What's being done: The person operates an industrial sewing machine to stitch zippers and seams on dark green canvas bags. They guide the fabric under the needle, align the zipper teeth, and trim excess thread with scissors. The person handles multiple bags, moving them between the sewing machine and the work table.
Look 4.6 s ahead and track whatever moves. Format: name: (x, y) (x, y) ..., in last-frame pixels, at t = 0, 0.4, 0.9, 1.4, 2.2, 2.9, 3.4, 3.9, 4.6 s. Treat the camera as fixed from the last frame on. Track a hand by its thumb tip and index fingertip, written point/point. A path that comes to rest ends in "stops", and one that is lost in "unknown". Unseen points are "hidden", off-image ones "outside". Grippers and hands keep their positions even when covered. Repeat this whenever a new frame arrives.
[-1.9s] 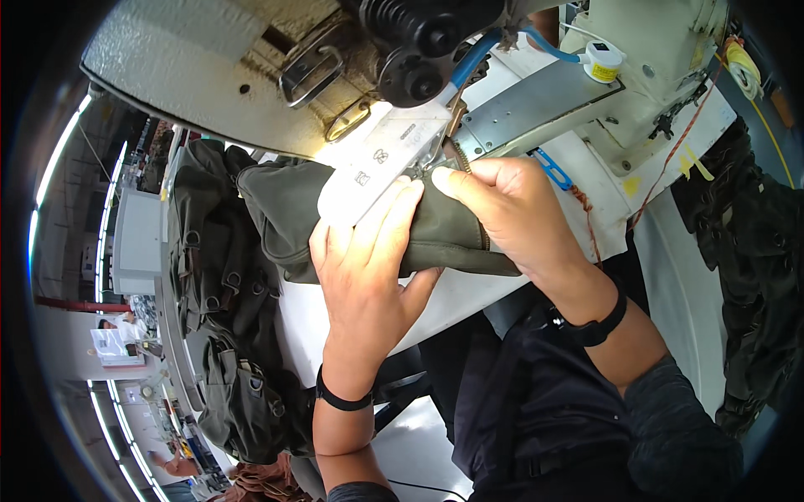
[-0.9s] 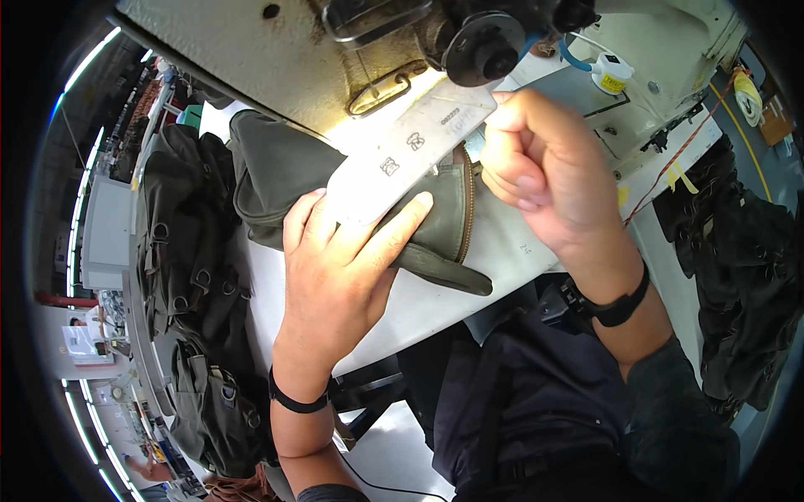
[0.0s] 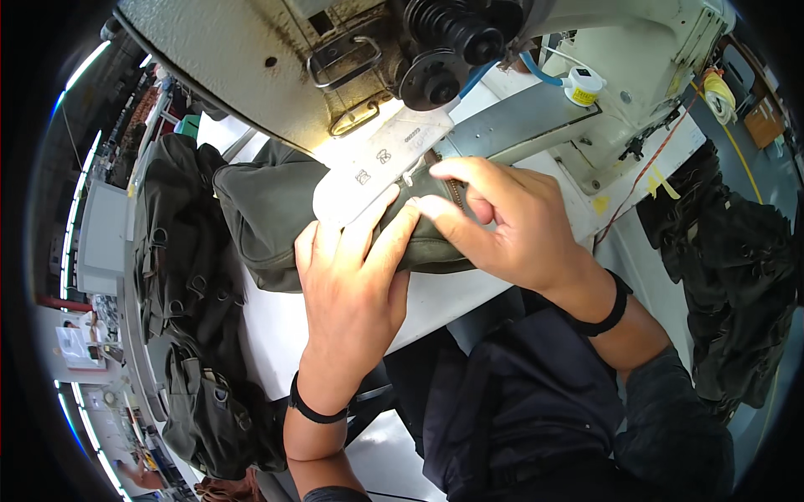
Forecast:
dark green canvas bag: (301, 211) (309, 205) (306, 200) (298, 205) (299, 228) (298, 226) (396, 214) (392, 207) (316, 160)
left hand: (385, 273)/(410, 210) (391, 267)/(414, 207) (392, 265)/(413, 208) (385, 264)/(409, 204) (385, 262)/(410, 205) (388, 259)/(414, 202) (385, 266)/(388, 210) (360, 235)/(388, 196) (386, 218)/(397, 200)
right hand: (433, 207)/(440, 172) (447, 158)/(459, 159) (426, 172)/(426, 171) (436, 156)/(440, 164) (425, 158)/(434, 163) (429, 174)/(431, 150) (458, 118)/(476, 118) (397, 132)/(415, 124) (420, 192)/(438, 185)

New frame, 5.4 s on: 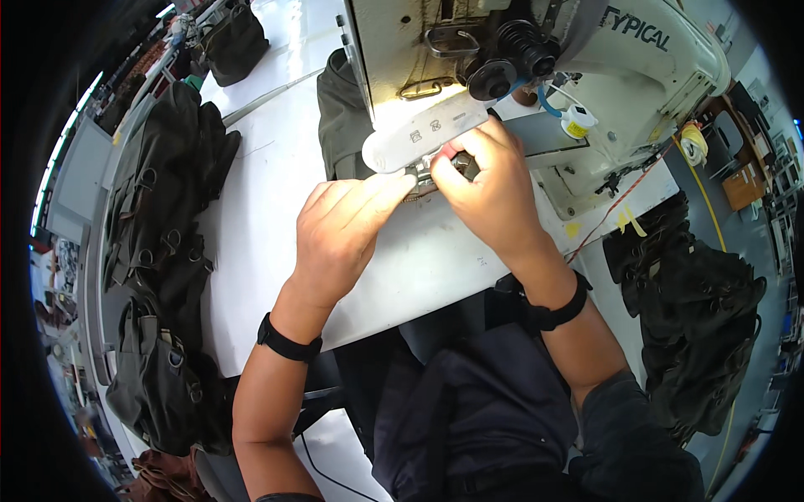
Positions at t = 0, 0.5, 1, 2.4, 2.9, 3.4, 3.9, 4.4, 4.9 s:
dark green canvas bag: (345, 123) (346, 128) (342, 125) (380, 182) (344, 99) (304, 127) (285, 163) (278, 171) (276, 167)
blue thread snips: (512, 200) (512, 200) (512, 200) (512, 200) (512, 200) (512, 200) (501, 197) (429, 243) (366, 218)
left hand: (378, 208)/(405, 186) (378, 211)/(406, 189) (375, 203)/(403, 185) (383, 231)/(382, 152) (386, 186)/(407, 146) (310, 194)/(302, 177) (330, 243)/(334, 222) (338, 246)/(343, 231) (339, 245)/(342, 229)

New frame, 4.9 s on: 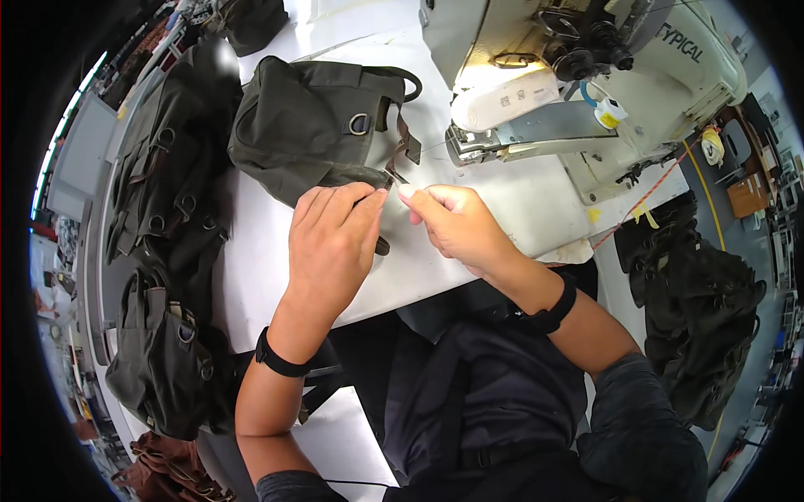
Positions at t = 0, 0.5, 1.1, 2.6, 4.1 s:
dark green canvas bag: (314, 128) (317, 123) (312, 123) (324, 128) (280, 229)
blue thread snips: (404, 186) (433, 206) (418, 204) (520, 178) (528, 178)
left hand: (375, 212)/(381, 195) (374, 209)/(378, 181) (345, 180)/(343, 172) (281, 141)/(323, 109) (273, 358)/(244, 266)
right hand: (403, 190)/(416, 221) (416, 206)/(432, 235) (400, 209)/(413, 236) (507, 183)/(525, 189) (514, 181)/(527, 189)

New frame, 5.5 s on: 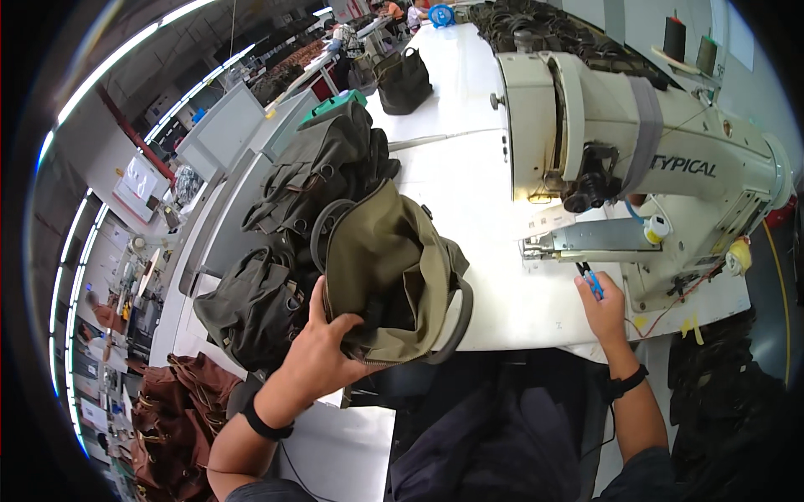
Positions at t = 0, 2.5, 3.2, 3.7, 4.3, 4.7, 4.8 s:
dark green canvas bag: (389, 274) (419, 275) (417, 195) (444, 77) (455, 65) stops
dark green canvas bag: (308, 166) (308, 166) (308, 166) (308, 166) (308, 166) (319, 153) (315, 152)
blue thread snips: (590, 280) (589, 276) (587, 284) (597, 308) (595, 282) (578, 277) (578, 275)
left hand: (376, 357)/(359, 319) (390, 323)/(359, 334) (401, 196)/(373, 211) (428, 62)/(403, 51) (313, 161)/(296, 143) (296, 170)/(281, 138) (282, 145)/(270, 113)
right hand: (579, 279)/(589, 292) (578, 277)/(589, 286) (576, 285)/(588, 291) (582, 302)/(590, 302) (583, 282)/(594, 290) (570, 279)/(583, 285) (569, 278)/(583, 284)

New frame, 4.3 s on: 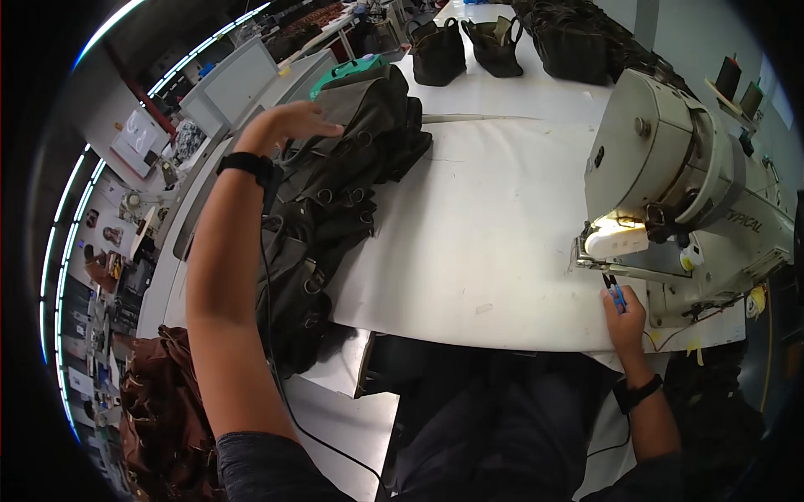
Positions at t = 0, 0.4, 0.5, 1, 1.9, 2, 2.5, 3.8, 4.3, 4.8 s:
dark green canvas bag: (352, 132) (351, 123) (349, 122) (519, 266) (476, 260) (485, 257) (534, 266) (511, 210) (531, 184) (518, 184)
blue thread snips: (616, 294) (601, 287) (602, 286) (608, 278) (614, 286) stops
left hand: (339, 131)/(317, 108) (316, 138)/(301, 101) (304, 109)/(293, 72) (475, 289)/(482, 267) (518, 297)/(534, 313) (519, 278)/(538, 292) (458, 263)/(499, 247) (464, 199)/(494, 191) (539, 169)/(568, 173) (538, 183)/(553, 186)
right hand: (605, 293)/(613, 301) (594, 289)/(604, 295) (594, 288)/(605, 294) (601, 280)/(617, 271) (559, 313)/(547, 308) (568, 313)/(556, 302) (525, 330)/(546, 302) (585, 316)/(577, 312) (598, 239)/(600, 227) (600, 229)/(595, 219)

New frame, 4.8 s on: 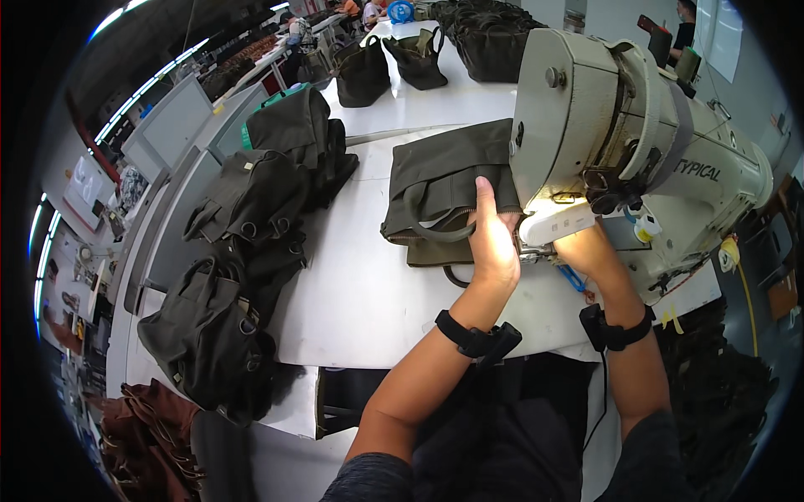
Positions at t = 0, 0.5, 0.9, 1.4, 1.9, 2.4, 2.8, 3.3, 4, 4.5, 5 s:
dark green canvas bag: (452, 186) (447, 205) (449, 215) (439, 206) (453, 205) (450, 221) (429, 230) (424, 230) (452, 219) (460, 221) (462, 228)
left hand: (474, 182)/(492, 184) (462, 197)/(475, 191) (462, 218)/(480, 201) (476, 213)/(505, 198) (501, 218)/(517, 212) (498, 212)/(520, 205) (473, 199)/(490, 191) (478, 217)/(483, 200) (504, 233)/(510, 224) (512, 241)/(516, 245) (509, 244)/(513, 236)
right hand: (549, 219)/(542, 210) (540, 213)/(538, 213) (539, 233)/(544, 230) (552, 213)/(550, 216) (537, 212)/(540, 206) (525, 204)/(524, 204) (517, 200)/(517, 201) (501, 206)/(510, 209) (539, 210)/(551, 205) (545, 221)/(564, 208) (541, 219)/(560, 208)

